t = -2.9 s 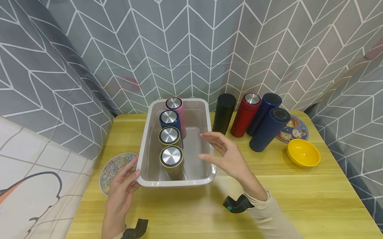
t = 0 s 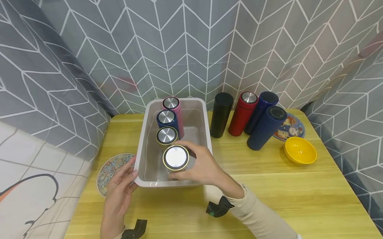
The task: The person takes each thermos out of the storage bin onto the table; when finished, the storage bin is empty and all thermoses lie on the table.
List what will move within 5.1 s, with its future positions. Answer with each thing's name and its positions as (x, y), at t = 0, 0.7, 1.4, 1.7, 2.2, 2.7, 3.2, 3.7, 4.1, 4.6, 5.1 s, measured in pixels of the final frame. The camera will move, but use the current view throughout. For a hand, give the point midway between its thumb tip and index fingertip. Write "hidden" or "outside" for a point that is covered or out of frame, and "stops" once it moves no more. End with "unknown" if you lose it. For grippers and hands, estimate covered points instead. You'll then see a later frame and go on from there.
gold thermos: (176, 163) (187, 157) (210, 137) (224, 132) (245, 129) (245, 134) (243, 138) (241, 136) stops
right hand: (169, 162) (185, 151) (214, 126) (230, 117) (257, 107) (249, 115) (245, 120) stops

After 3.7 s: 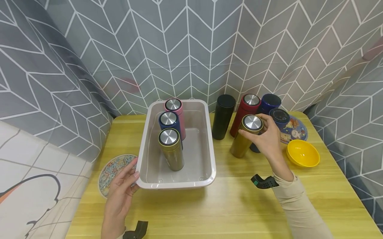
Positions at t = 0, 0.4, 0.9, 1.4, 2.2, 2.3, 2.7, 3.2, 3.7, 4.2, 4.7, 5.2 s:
right hand: (248, 123) (250, 121) (251, 120) (250, 121) (252, 119) (252, 119) (254, 117) (232, 117) (202, 125) (181, 132) (173, 138) (168, 142)

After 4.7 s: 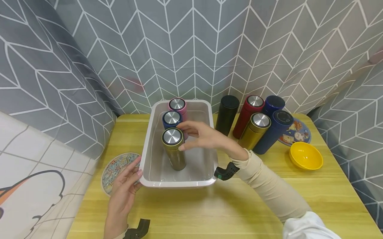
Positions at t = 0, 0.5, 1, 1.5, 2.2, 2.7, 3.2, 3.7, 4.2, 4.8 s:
gold thermos: (175, 150) (175, 150) (176, 152) (178, 152) (183, 151) (192, 141) (217, 131) (236, 130) (244, 132) (230, 136)
right hand: (177, 138) (172, 142) (171, 144) (170, 146) (177, 143) (190, 130) (225, 112) (243, 110) (249, 112) (230, 119)

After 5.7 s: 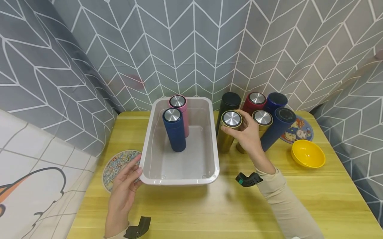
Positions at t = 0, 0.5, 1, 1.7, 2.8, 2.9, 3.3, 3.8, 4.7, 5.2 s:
right hand: (227, 120) (228, 121) (229, 119) (230, 117) (231, 118) (231, 118) (227, 117) (210, 118) (178, 117) (175, 117)

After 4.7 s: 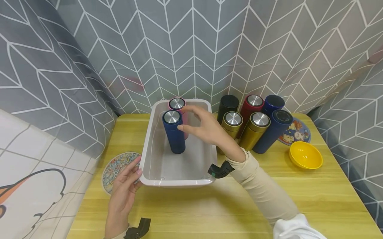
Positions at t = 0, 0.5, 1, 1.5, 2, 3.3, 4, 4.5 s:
blue thermos with silver lid: (175, 133) (175, 133) (175, 133) (174, 133) (173, 134) (175, 137) (178, 143) (183, 139)
right hand: (178, 119) (175, 119) (173, 118) (170, 120) (169, 123) (167, 129) (171, 133) (178, 127)

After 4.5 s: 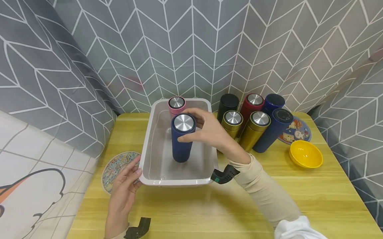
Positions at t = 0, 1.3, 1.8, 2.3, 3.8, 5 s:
blue thermos with silver lid: (183, 139) (232, 130) (251, 137) (254, 145) (258, 151) (263, 144)
right hand: (178, 126) (241, 110) (258, 118) (258, 129) (266, 136) (201, 111)

